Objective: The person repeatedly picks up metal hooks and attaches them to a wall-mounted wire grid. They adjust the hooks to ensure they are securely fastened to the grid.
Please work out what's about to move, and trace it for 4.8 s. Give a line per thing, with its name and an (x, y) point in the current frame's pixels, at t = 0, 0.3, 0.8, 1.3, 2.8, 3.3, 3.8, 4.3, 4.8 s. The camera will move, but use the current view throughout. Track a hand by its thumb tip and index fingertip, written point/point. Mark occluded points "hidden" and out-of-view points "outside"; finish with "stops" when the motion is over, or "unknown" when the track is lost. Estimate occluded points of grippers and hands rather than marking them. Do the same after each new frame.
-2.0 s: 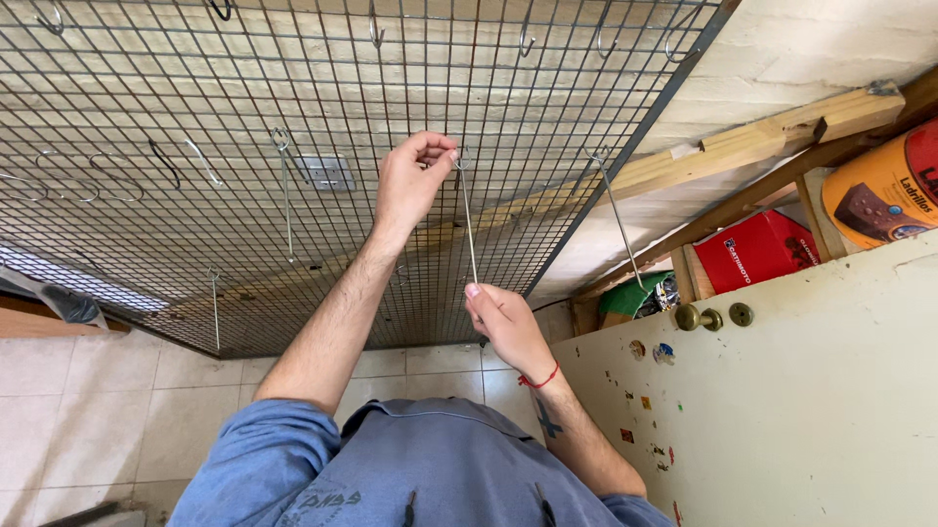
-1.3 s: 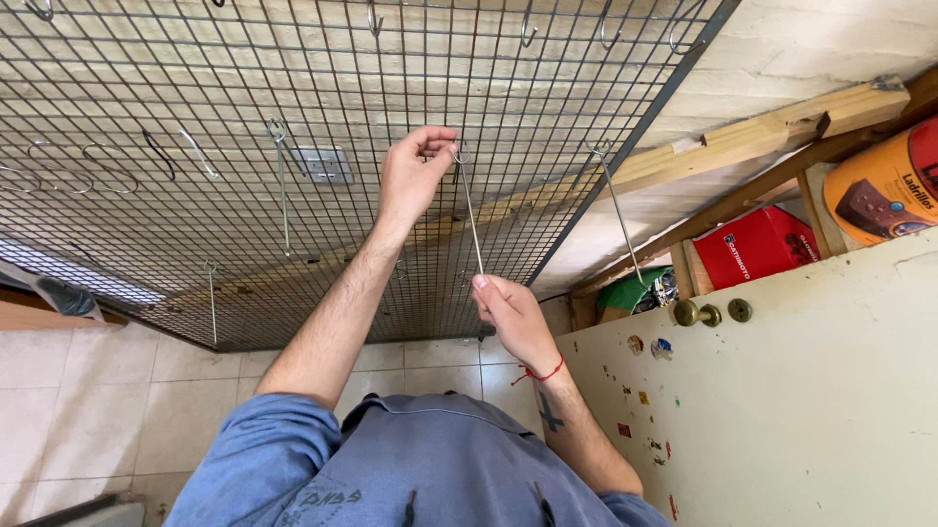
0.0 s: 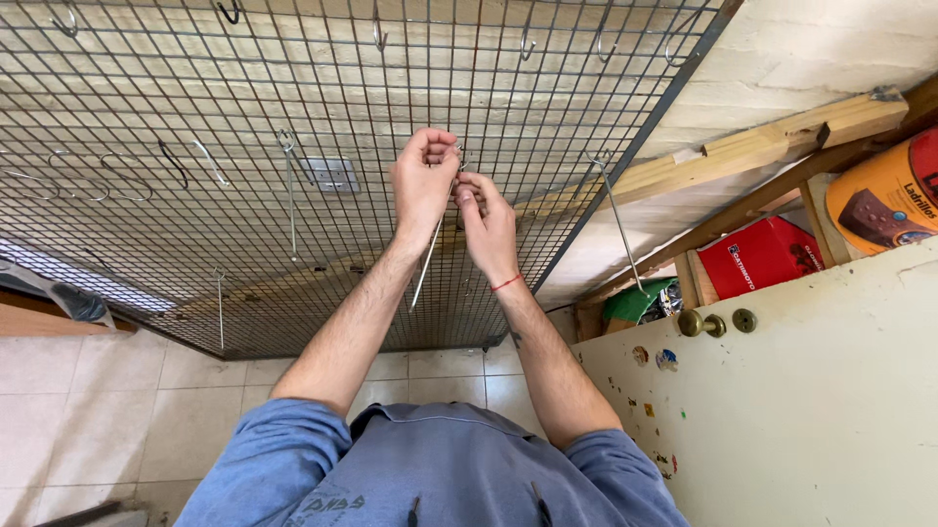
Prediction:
long metal peg hook: (432, 246) (433, 249) (430, 242) (490, 245) (500, 238) (472, 239) (495, 235) (485, 248) (484, 244)
left hand: (449, 154)/(452, 140) (450, 154)/(451, 135) (454, 156)/(454, 139) (437, 135)/(429, 118) (465, 149)/(429, 119) (461, 153)/(432, 121) (462, 144)/(435, 124) (465, 155)/(434, 122) (451, 151)/(430, 118)
right hand: (466, 192)/(458, 176) (453, 187)/(457, 173) (455, 188)/(452, 180) (479, 178)/(467, 175) (476, 171)/(469, 170) (466, 170)/(452, 171) (472, 173)/(460, 168) (470, 187)/(460, 178) (471, 181)/(459, 176)

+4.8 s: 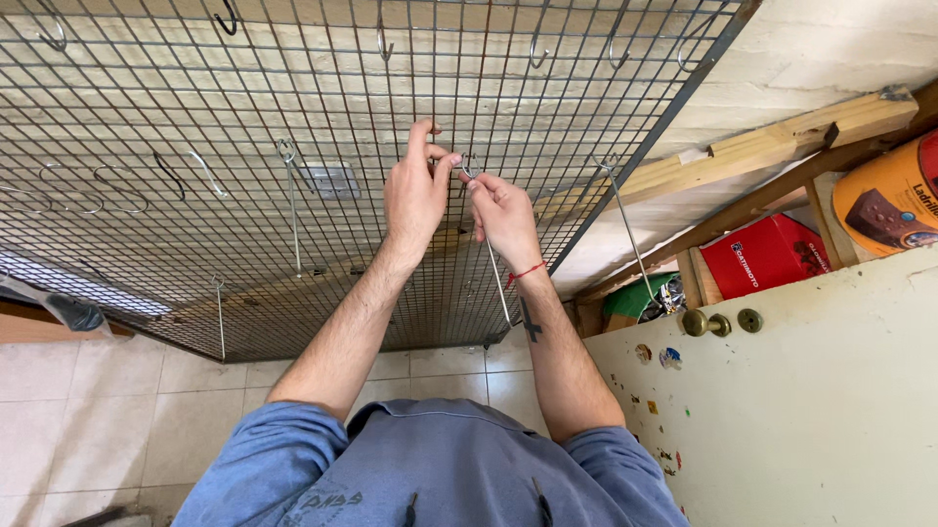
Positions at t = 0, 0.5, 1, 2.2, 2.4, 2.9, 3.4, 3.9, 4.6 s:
long metal peg hook: (490, 249) (506, 244) (505, 247) (483, 246) (479, 246) (450, 246) (503, 235) (489, 242) (489, 243)
right hand: (475, 186)/(463, 180) (489, 182)/(479, 170) (488, 181)/(474, 166) (468, 170)/(455, 182) (467, 171)/(454, 184) (459, 172)/(446, 187) (473, 167)/(465, 176) stops

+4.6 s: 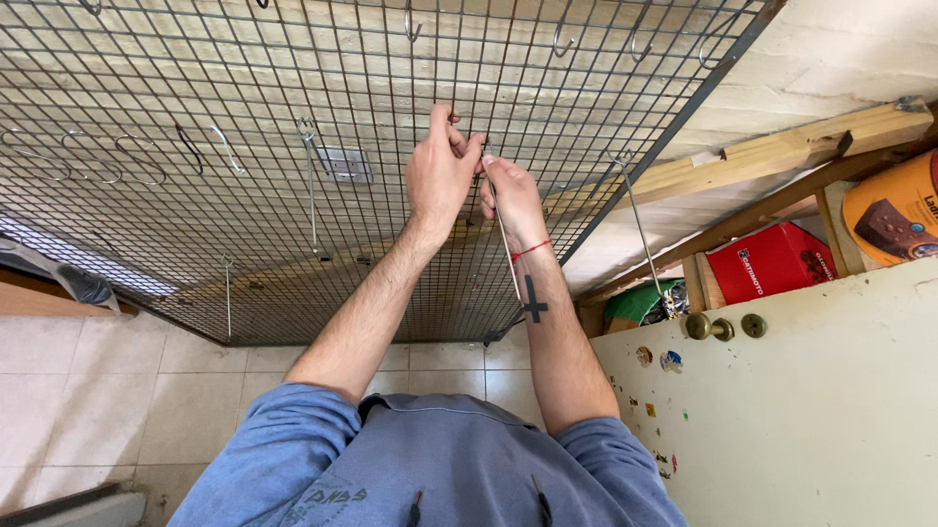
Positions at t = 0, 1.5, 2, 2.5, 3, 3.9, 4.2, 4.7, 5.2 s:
left hand: (479, 139)/(458, 118) (455, 144)/(447, 113) (499, 195)/(495, 180) (491, 192)/(495, 182) (452, 315)/(465, 300) (203, 302)/(212, 296) (236, 291)/(245, 281) (177, 288)/(184, 280) (106, 220)/(104, 197)
right hand: (487, 156)/(474, 166) (502, 169)/(466, 186) (517, 250)/(496, 258) (515, 314)/(504, 320) (502, 353)/(498, 359) (414, 386)/(412, 390) (400, 412)/(396, 416) (358, 386)/(358, 390) (263, 305)/(269, 306)

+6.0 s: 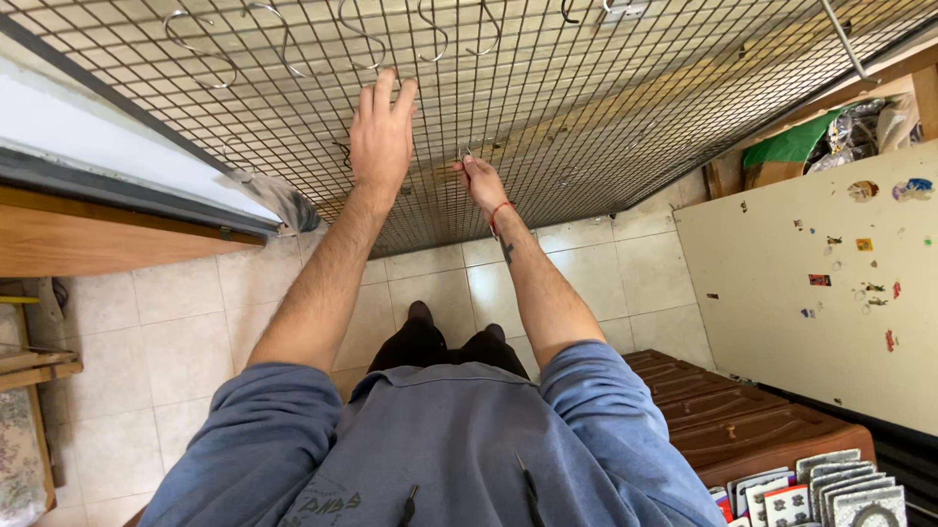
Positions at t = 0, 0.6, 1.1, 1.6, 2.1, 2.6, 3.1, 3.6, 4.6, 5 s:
left hand: (410, 104)/(410, 85) (406, 99)/(403, 79) (404, 94)/(401, 78) (408, 96)/(404, 78) (407, 99)/(405, 79) (413, 102)/(406, 82) (414, 98)/(404, 80) (417, 99)/(407, 81) (407, 113)/(416, 82) (431, 171)/(437, 147)

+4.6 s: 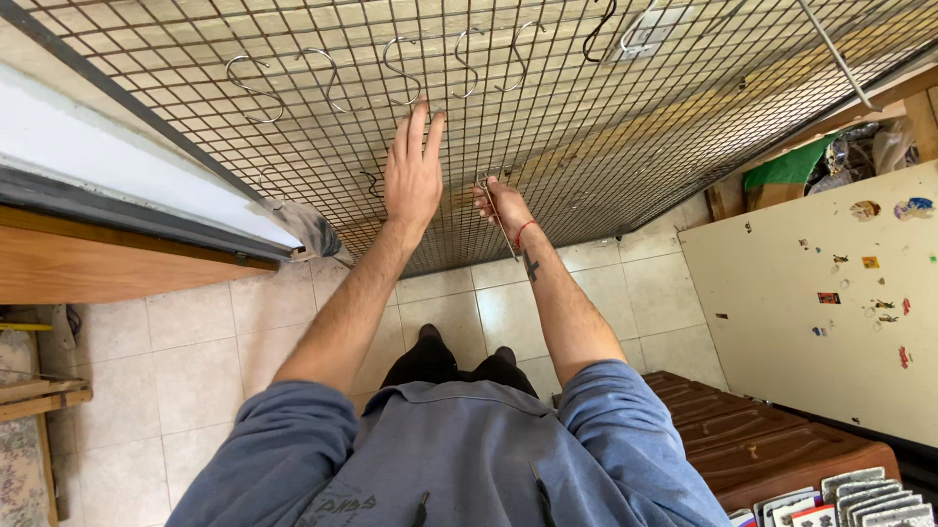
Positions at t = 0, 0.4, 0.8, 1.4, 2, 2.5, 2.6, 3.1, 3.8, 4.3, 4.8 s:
long metal peg hook: (500, 220) (500, 218) (500, 212) (480, 211) (491, 202) (475, 207) (479, 207) (488, 202) (487, 205) (512, 259) (536, 294)
left hand: (430, 145)/(440, 117) (449, 199)/(455, 176) (461, 185)/(458, 162) (453, 170)/(452, 163) (454, 170)/(453, 168) (447, 171)/(453, 167) (445, 172)/(454, 165) (447, 175)/(453, 168) (449, 174)/(453, 164) (448, 204)/(455, 164) (506, 273)/(529, 252)
right hand: (491, 178)/(471, 190) (496, 176)/(480, 188) (483, 165)/(469, 180) (478, 167)/(467, 178) (477, 163)/(470, 180) (479, 163)/(466, 175) (476, 160)/(466, 175) (476, 156)/(469, 182) (475, 158)/(471, 185) (497, 230)/(485, 218) (524, 282)/(513, 278)

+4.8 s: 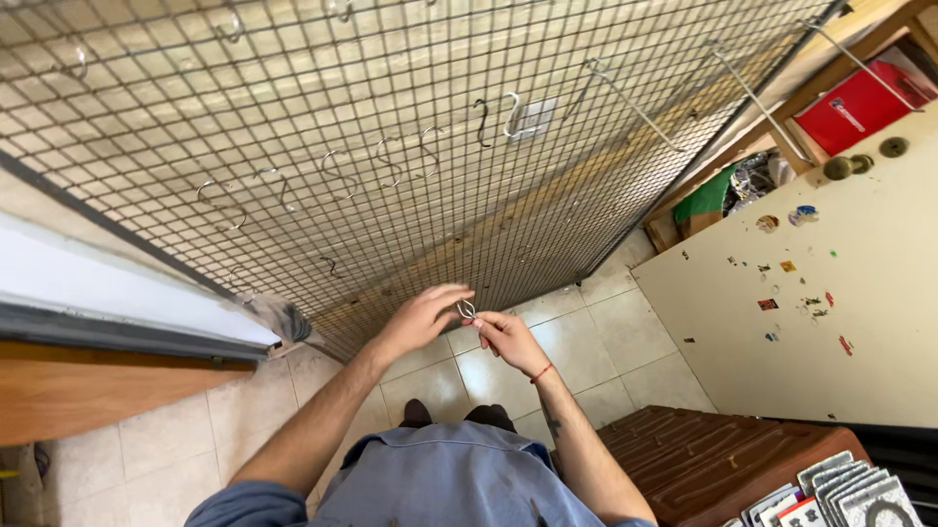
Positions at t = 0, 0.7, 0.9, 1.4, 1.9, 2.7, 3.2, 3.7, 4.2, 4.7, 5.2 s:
long metal peg hook: (488, 331) (554, 258) (561, 256) (564, 262) (559, 265) (542, 261) (549, 258) (535, 260) (544, 217) (547, 193) (520, 179)
black S-hook: (482, 123) (482, 123) (482, 123) (488, 115) (393, 110) (350, 112) stops
white S-hook: (513, 117) (513, 117) (513, 117) (513, 117) (513, 117) (513, 117) (507, 106) (372, 106) stops
left hand: (457, 315)/(473, 295) (501, 197)/(512, 183) (496, 122)/(486, 120) (496, 104)/(494, 108) (398, 100)/(395, 104) (520, 112)/(507, 121) (515, 102)/(515, 102) (378, 100)/(380, 100) (440, 123)/(441, 130) (509, 170)/(513, 166) (506, 141)/(508, 154)
right hand: (476, 322)/(467, 321) (578, 275)/(553, 271) (583, 273)/(561, 270) (582, 275)/(565, 275) (579, 279)/(561, 279) (560, 273)/(543, 274) (566, 271)/(550, 273) (555, 272)/(539, 274) (565, 241)/(542, 240) (593, 232)/(572, 189) (542, 239)/(533, 197)

